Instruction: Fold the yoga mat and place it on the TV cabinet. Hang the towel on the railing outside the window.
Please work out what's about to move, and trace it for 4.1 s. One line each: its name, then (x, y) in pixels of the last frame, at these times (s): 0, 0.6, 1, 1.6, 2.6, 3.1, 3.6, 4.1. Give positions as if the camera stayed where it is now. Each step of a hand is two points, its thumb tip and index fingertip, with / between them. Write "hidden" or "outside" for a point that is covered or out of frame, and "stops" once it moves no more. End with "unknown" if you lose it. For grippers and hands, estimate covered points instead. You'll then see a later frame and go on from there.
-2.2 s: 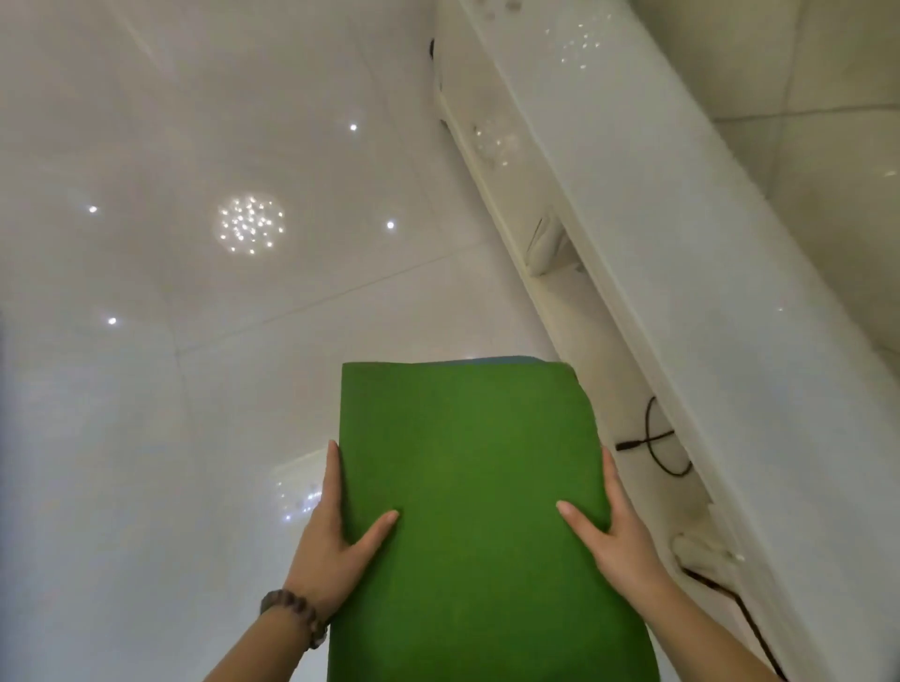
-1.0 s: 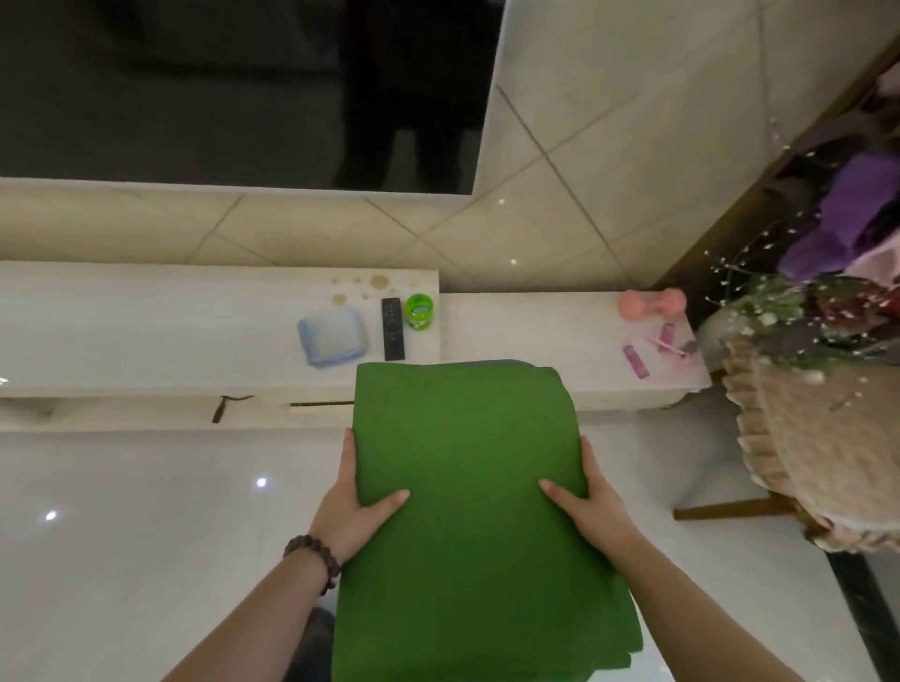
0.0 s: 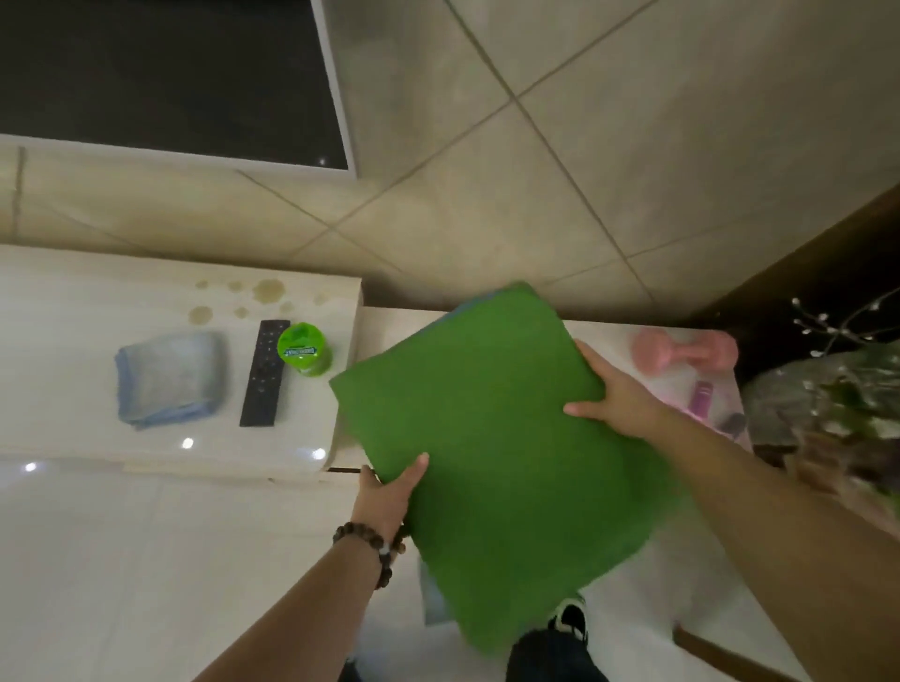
green folded yoga mat: (499, 457) (460, 404) (472, 399) (508, 396) (486, 385) (498, 373) stops
gray-green towel: (433, 598) (433, 598) (433, 598) (433, 598) (433, 598) (433, 598) (433, 598) (450, 579)
left hand: (433, 455)/(399, 457) (457, 439)/(458, 476) (433, 407)/(399, 363) (468, 417)/(425, 367) (452, 431)/(420, 383) (399, 494)/(382, 449) (398, 622)/(387, 578) (384, 603)/(378, 569)
right hand: (561, 415)/(571, 342) (489, 353)/(482, 313) (524, 391)/(565, 348) (564, 405)/(607, 368) (529, 435)/(555, 402) (515, 521)/(537, 493) (468, 623)/(483, 597) (466, 564)/(472, 536)

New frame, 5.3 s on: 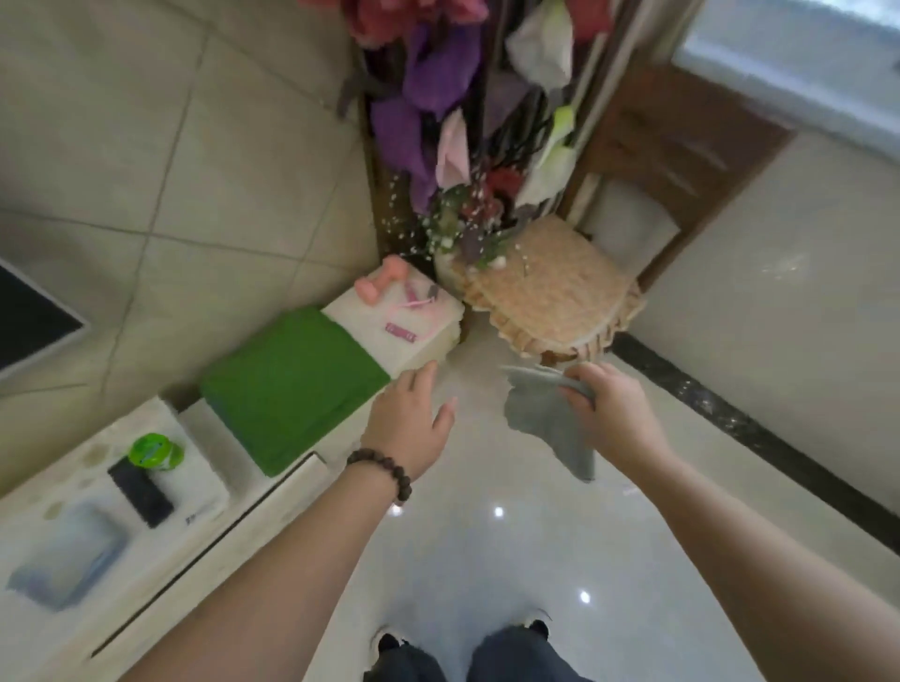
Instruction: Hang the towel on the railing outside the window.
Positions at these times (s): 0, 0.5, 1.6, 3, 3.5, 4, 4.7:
gray-green towel: (551, 415) outside outside outside outside outside outside
left hand: (451, 396)/(431, 359) (894, 364)/(879, 298) outside outside outside outside outside
right hand: (564, 383)/(557, 383) outside outside outside outside outside outside

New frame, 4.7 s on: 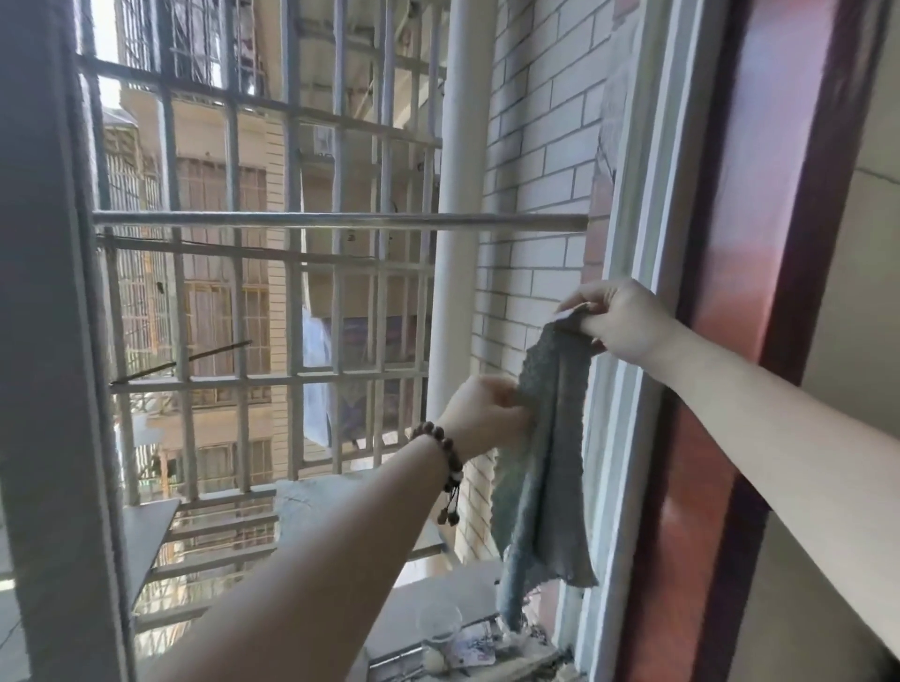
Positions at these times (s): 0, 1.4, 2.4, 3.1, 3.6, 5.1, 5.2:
gray-green towel: (546, 464) (415, 234) (418, 249) (413, 246) (413, 251) (452, 310) (452, 310)
left hand: (526, 411)/(526, 415) (345, 150)/(344, 142) (354, 202)/(332, 215) (323, 200)/(319, 211) (362, 218)/(364, 216) (367, 582)/(332, 524) (362, 680)/(324, 605)
right hand: (563, 320)/(556, 318) (497, 152)/(494, 159) (467, 209)/(473, 210) (484, 204)/(484, 211) (464, 223)/(465, 218) (459, 546)/(463, 505) (464, 614)/(466, 560)

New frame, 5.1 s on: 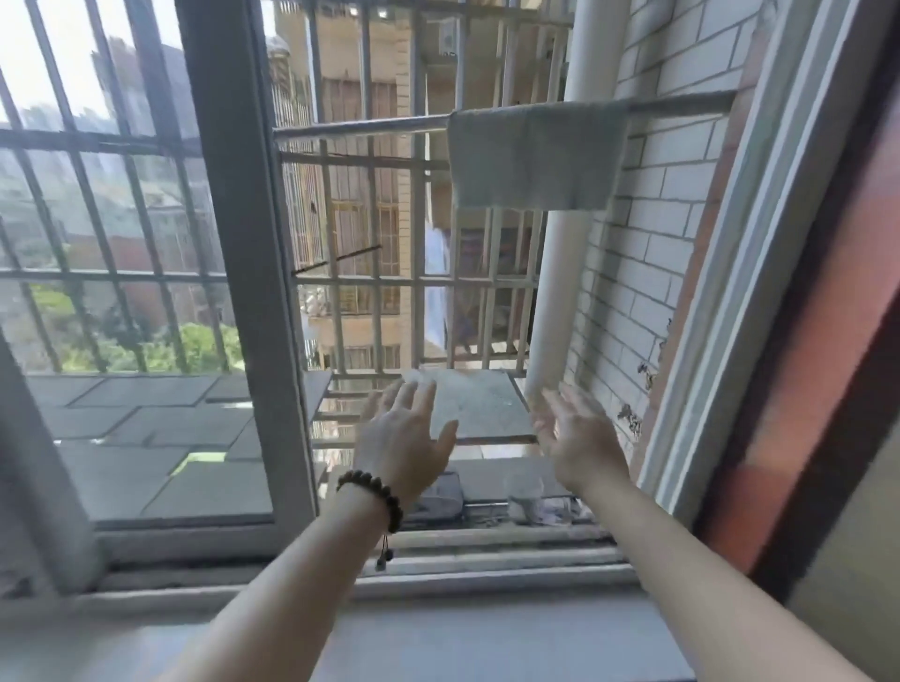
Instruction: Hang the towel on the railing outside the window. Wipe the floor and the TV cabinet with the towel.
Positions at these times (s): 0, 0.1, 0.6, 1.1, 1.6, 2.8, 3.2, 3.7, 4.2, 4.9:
left hand: (458, 416)/(435, 375) (450, 476)/(426, 428) outside unknown
right hand: (537, 409)/(547, 382) (535, 457)/(543, 423) outside unknown

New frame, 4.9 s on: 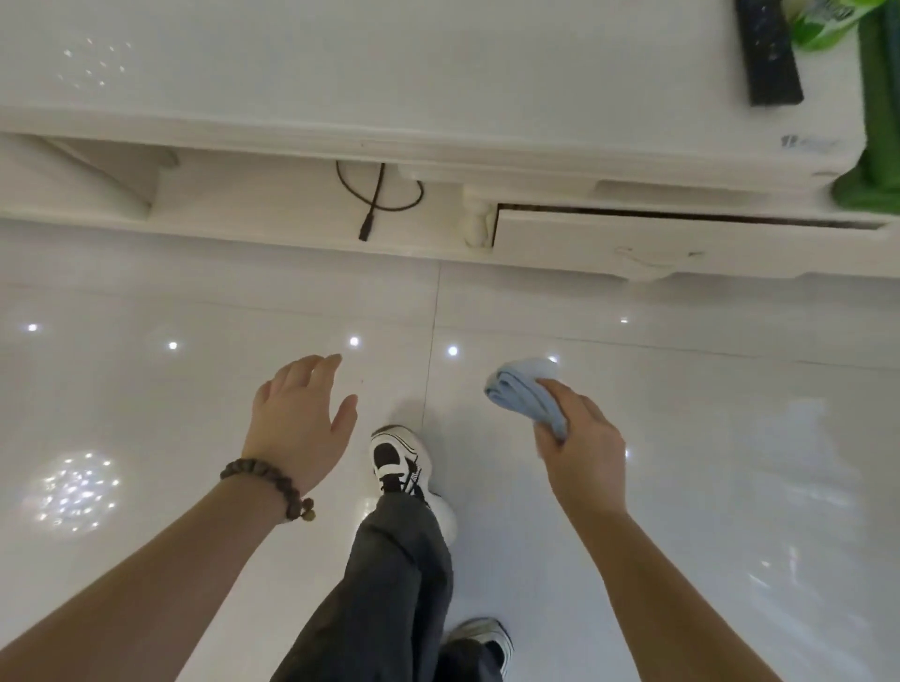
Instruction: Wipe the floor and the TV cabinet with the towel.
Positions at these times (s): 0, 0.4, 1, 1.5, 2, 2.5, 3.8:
light blue towel: (527, 392) (442, 411) (423, 391) (433, 325) (566, 353) (563, 441) (709, 542)
left hand: (350, 394)/(335, 353) (307, 411)/(291, 381) (346, 419)/(310, 369) (340, 421)/(311, 368) (406, 408)/(397, 354) (497, 433)/(518, 373) (668, 426)/(687, 365)
right hand: (542, 422)/(540, 382) (442, 433)/(437, 401) (381, 407)/(391, 379) (392, 327)/(404, 301) (527, 363)/(540, 338) (547, 456)/(555, 426) (718, 531)/(735, 515)

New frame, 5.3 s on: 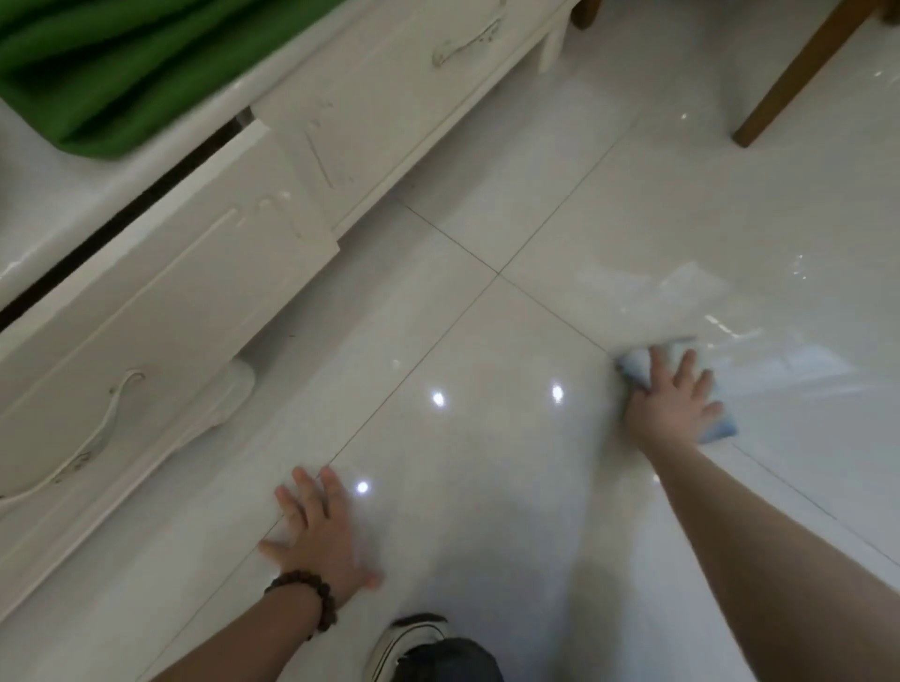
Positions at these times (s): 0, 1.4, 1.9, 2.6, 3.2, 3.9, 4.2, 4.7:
light blue towel: (675, 389) (717, 477) outside outside outside outside outside outside
left hand: (383, 571)/(322, 470) (614, 491)/(655, 383) (612, 494)/(659, 384) outside outside outside outside outside
right hand: (637, 389)/(658, 351) (687, 490)/(681, 441) (843, 660)/outside outside outside outside outside outside

